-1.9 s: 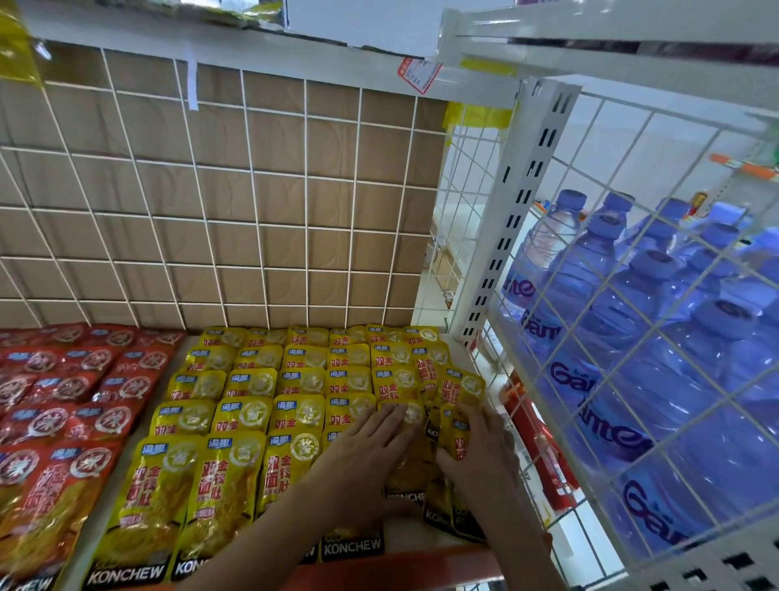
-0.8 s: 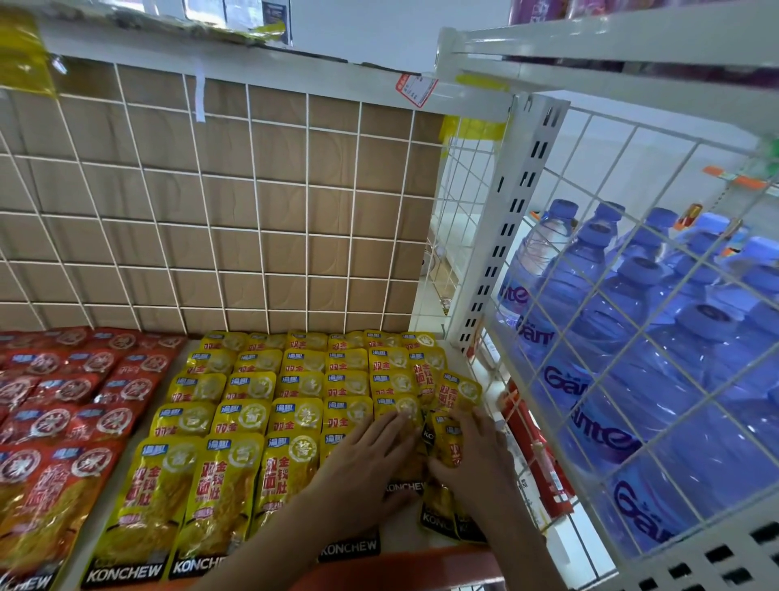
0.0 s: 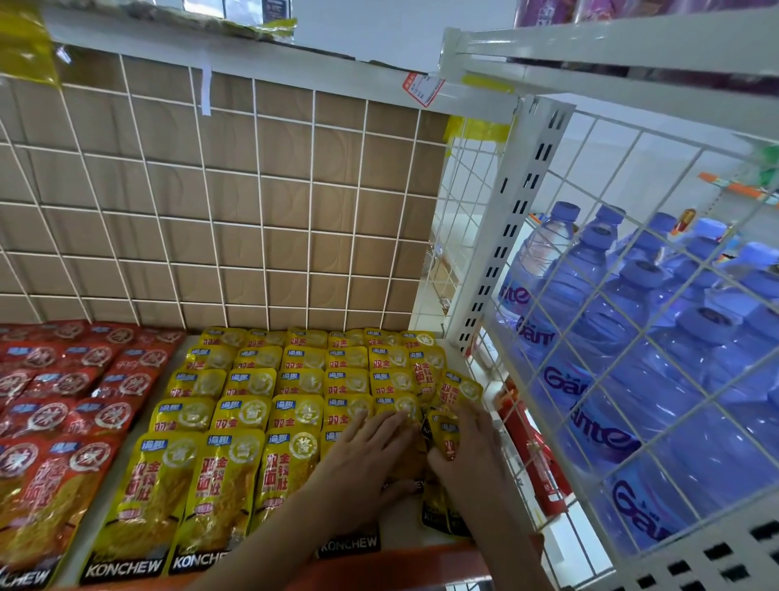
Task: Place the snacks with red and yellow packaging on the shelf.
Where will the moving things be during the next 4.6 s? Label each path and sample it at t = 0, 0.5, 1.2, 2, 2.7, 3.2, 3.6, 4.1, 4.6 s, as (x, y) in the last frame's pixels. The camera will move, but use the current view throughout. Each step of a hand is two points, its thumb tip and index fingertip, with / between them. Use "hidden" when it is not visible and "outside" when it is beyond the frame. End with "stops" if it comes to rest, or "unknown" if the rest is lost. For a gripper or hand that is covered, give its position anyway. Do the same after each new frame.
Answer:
yellow KONCHEW snack packet: (444, 475) (413, 469) (453, 476) (450, 483) (463, 485) stops
yellow KONCHEW snack packet: (407, 453) (409, 465) (413, 483) stops
left hand: (418, 471)/(410, 431) (371, 448)/(372, 416) (428, 503)/(423, 427) (423, 492)/(408, 461) (403, 512)/(415, 456) (403, 515)/(411, 455) (406, 516)/(410, 458) (405, 518)/(411, 459) (405, 495)/(408, 460)
right hand: (432, 441)/(450, 394) (382, 446)/(403, 399) (430, 447)/(444, 405) (435, 438)/(433, 408) (406, 406)/(394, 381) (395, 417)/(382, 384) (397, 419)/(381, 385) (397, 418)/(380, 385) (408, 394)/(395, 372)

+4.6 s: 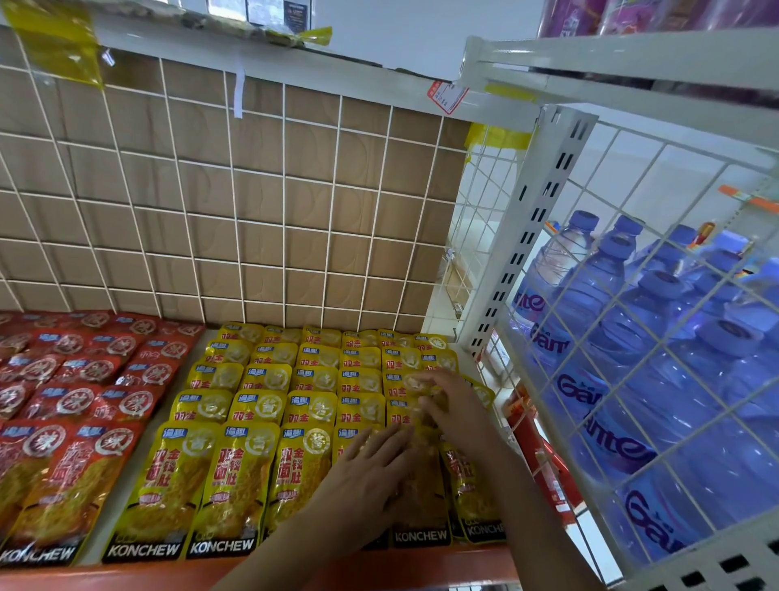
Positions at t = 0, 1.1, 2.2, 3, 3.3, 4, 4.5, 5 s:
yellow KONCHEW snack packet: (481, 396) (481, 396) (481, 396) hidden hidden hidden hidden (462, 392)
left hand: (415, 495)/(419, 461) (407, 449)/(389, 430) (422, 460)/(419, 409) (427, 459)/(409, 430) (432, 446)/(416, 430) (432, 449)/(415, 430) (431, 450)/(414, 431) (425, 453)/(415, 429)
right hand: (420, 396)/(408, 374) (416, 374)/(405, 363) (410, 353)/(404, 345) (394, 366)/(400, 369) (403, 350)/(400, 348) (405, 353)/(398, 344) (404, 354)/(395, 347) (458, 375)/(459, 365)

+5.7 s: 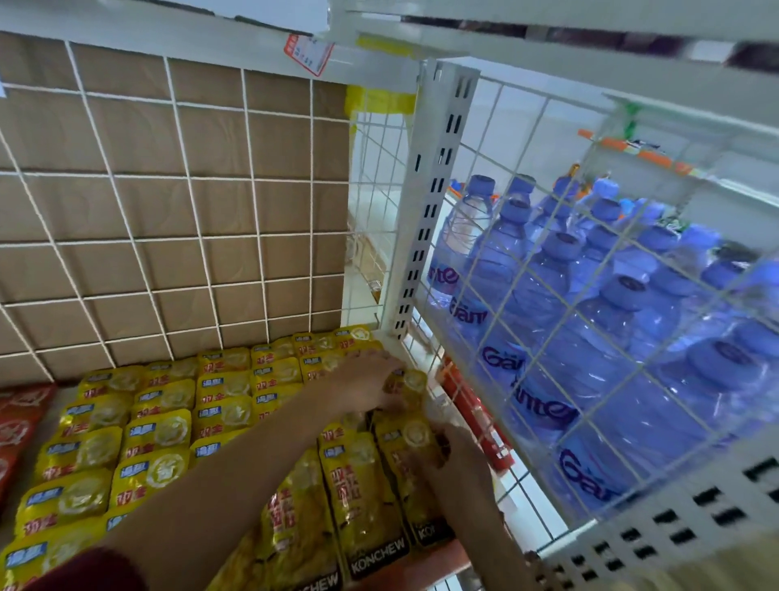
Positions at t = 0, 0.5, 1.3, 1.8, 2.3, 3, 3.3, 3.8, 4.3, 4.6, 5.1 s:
yellow KONCHEW snack packet: (416, 475) (427, 475) (417, 435) (413, 451) (414, 477) (410, 478) (409, 478) (414, 482) (423, 479) stops
yellow KONCHEW snack packet: (405, 390) (387, 389) (373, 361) (381, 378) stops
yellow KONCHEW snack packet: hidden (385, 449) (385, 449) (382, 413) (392, 405) stops
left hand: (408, 400)/(407, 358) (385, 368)/(392, 347) (368, 367)/(375, 361) (386, 393)/(389, 377) (381, 391)/(387, 379) (378, 390)/(389, 385) (378, 390)/(386, 385) (401, 436)/(412, 406) (412, 504)/(410, 464) (412, 479)/(412, 452) (412, 498)/(416, 450)
right hand: (404, 449)/(420, 424) (409, 453)/(428, 428) (408, 402)/(434, 388) (414, 409)/(422, 398) (411, 427)/(413, 415) (414, 427)/(415, 413) (415, 428)/(414, 414) (418, 429)/(415, 416) (403, 392)/(404, 390) stops

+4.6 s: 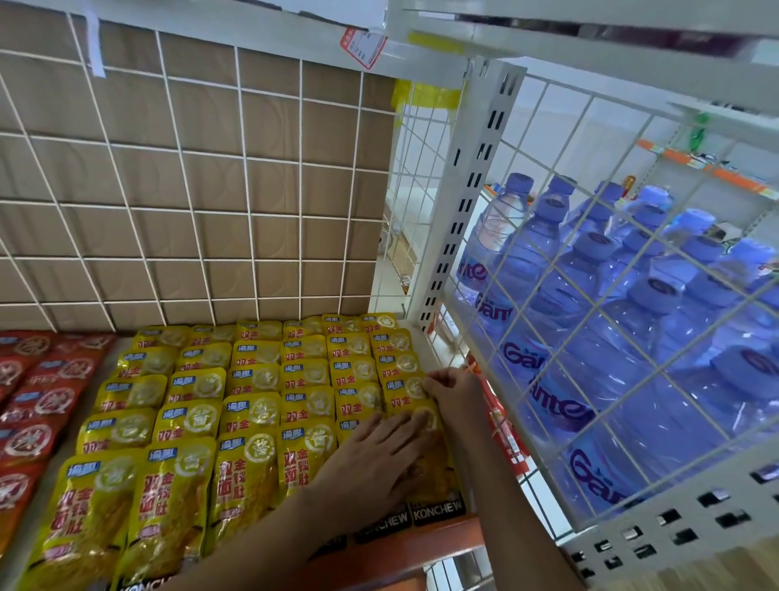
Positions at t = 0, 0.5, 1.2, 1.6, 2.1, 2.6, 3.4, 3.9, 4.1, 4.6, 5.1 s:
left hand: (421, 461)/(424, 438) (419, 479)/(428, 436) (420, 473)/(429, 430) (419, 462)/(410, 430) (419, 457)/(412, 415) (420, 457)/(414, 412) (421, 457)/(414, 415) (422, 439)/(411, 415) (422, 449)/(411, 417) (419, 461)/(411, 419) (432, 410)/(416, 361)
right hand: (421, 380)/(422, 379) (420, 379)/(421, 378) (425, 372)/(427, 370) (408, 360)/(414, 357) (405, 356)/(412, 357) (404, 360)/(412, 360) (403, 352)/(405, 345) (404, 339)/(408, 339) stops

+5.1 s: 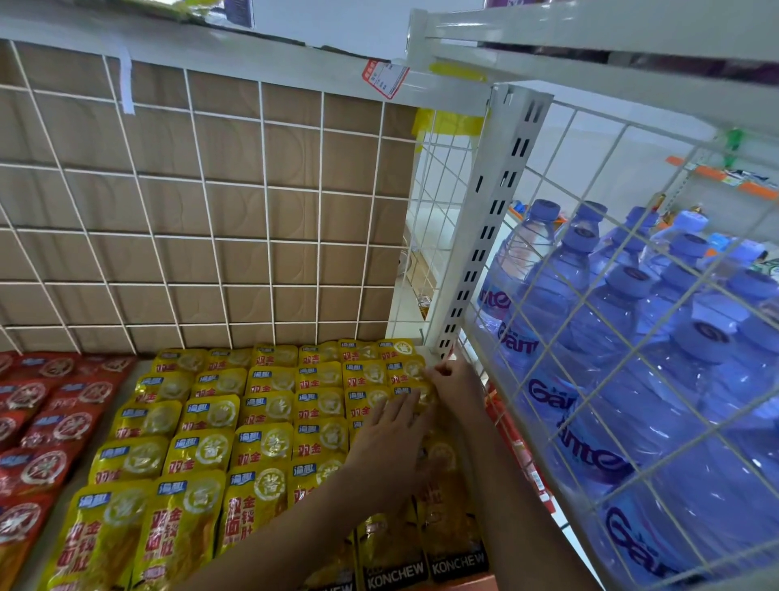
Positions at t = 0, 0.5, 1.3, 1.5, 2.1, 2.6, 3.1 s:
left hand: (451, 448)/(434, 392) (453, 462)/(439, 396) (453, 460)/(439, 395) (453, 459)/(438, 394) (420, 437)/(406, 380) (385, 541)/(378, 473) (387, 516)/(372, 470)
right hand: (424, 366)/(430, 369) (429, 369)/(431, 373) (434, 372)/(436, 374) (427, 379)/(433, 383) (445, 376)/(443, 369) (403, 451)/(434, 398) (408, 447)/(432, 402)

